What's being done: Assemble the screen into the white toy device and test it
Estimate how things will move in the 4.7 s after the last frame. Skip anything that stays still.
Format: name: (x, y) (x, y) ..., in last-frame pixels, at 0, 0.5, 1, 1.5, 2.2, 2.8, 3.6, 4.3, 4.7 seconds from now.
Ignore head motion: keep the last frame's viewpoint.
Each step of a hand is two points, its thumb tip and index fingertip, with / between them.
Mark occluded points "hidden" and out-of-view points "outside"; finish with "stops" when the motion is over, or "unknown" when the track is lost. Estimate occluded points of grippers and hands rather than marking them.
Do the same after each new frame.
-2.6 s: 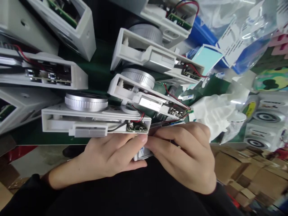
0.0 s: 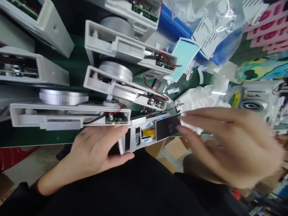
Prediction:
white toy camera with attached screen: (144, 133) (141, 134) (140, 132) (138, 133) (137, 134) (132, 136) (135, 135) (135, 134) (137, 134)
left hand: (129, 147)/(129, 127) (130, 148)/(129, 128) (128, 146)/(126, 129) (126, 145)/(124, 126) (125, 144)/(123, 126) (127, 147)/(124, 127) stops
right hand: (182, 120)/(182, 117) (146, 125)/(146, 125) (153, 123)/(144, 127) (152, 123)/(144, 128) (149, 124)/(143, 124) (145, 128)/(141, 130) (143, 124)/(140, 116) (142, 123)/(140, 118) (145, 125)/(146, 121)

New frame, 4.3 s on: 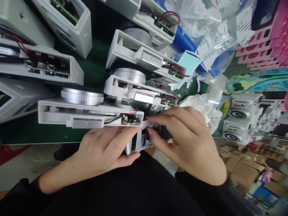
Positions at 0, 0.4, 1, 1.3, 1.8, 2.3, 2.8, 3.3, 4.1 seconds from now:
white toy camera with attached screen: (144, 136) (146, 135) (149, 138) (148, 138) (152, 134) (152, 137) (149, 135) stops
left hand: (135, 145)/(133, 126) (136, 146)/(133, 126) (135, 152)/(146, 133) (140, 157)/(155, 149) (142, 147)/(153, 150) (134, 146)/(144, 138) (126, 144)/(144, 141) (132, 143)/(145, 135) (128, 143)/(142, 137)
right hand: (150, 125)/(149, 120) (154, 127)/(155, 124) (164, 134)/(155, 132) (171, 139)/(160, 139) (167, 132)/(161, 133) (164, 133)/(163, 141) (164, 131)/(165, 139) (159, 132)/(159, 138) (159, 134)/(160, 143)

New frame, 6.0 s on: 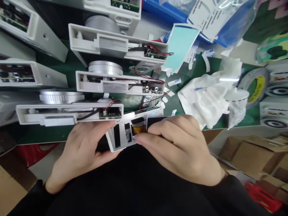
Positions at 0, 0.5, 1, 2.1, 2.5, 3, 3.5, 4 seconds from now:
white toy camera with attached screen: (134, 128) (132, 130) (132, 130) (128, 130) (127, 131) stops

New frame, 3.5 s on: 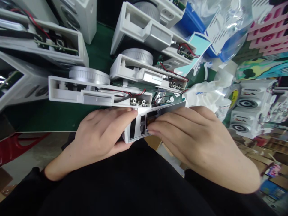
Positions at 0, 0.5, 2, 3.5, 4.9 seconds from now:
left hand: (131, 133)/(134, 113) (132, 133)/(135, 114) (130, 133)/(137, 115) (123, 127)/(133, 114) (125, 131)/(134, 114)
right hand: (157, 126)/(151, 126) (160, 124)/(155, 130) (156, 127)/(151, 129) (155, 130)/(152, 139) (156, 131)/(153, 139)

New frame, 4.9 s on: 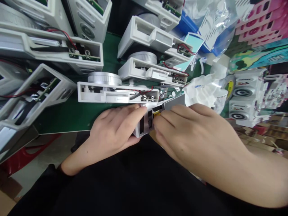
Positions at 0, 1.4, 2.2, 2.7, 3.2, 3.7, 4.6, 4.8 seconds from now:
white toy camera with attached screen: (151, 118) (152, 118) (151, 117) (155, 117) (154, 117) (155, 117) (167, 118) (177, 118)
left hand: (135, 126)/(144, 109) (133, 126)/(144, 109) (131, 124)/(143, 109) (135, 127)/(142, 110) (135, 129)/(144, 109) (136, 127)/(138, 108) (139, 134)/(161, 107) (157, 140)/(189, 114)
right hand: (166, 123)/(163, 131) (172, 124)/(168, 132) (159, 122)/(163, 130) (168, 124)/(173, 125) (163, 123)/(168, 127) (208, 100)/(235, 66) (183, 125)/(189, 103) (188, 123)/(222, 95)

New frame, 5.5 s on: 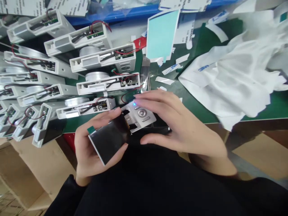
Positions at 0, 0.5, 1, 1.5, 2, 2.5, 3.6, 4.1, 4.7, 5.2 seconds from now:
left hand: (120, 140)/(116, 118) (120, 135)/(107, 122) (123, 136)/(105, 120) (126, 141)/(107, 121) (127, 142)/(107, 122) (126, 141)/(105, 122) (127, 140)/(107, 121) (128, 142)/(106, 123) (128, 143)/(107, 124) (126, 144)/(106, 125)
right hand: (138, 144)/(131, 104) (137, 130)/(133, 103) (144, 119)/(135, 104) (141, 123)/(136, 103) (141, 123)/(134, 102) (147, 115)/(137, 98) (143, 116)/(137, 101) (144, 118)/(137, 100) (145, 118)/(137, 104) (143, 123)/(138, 103)

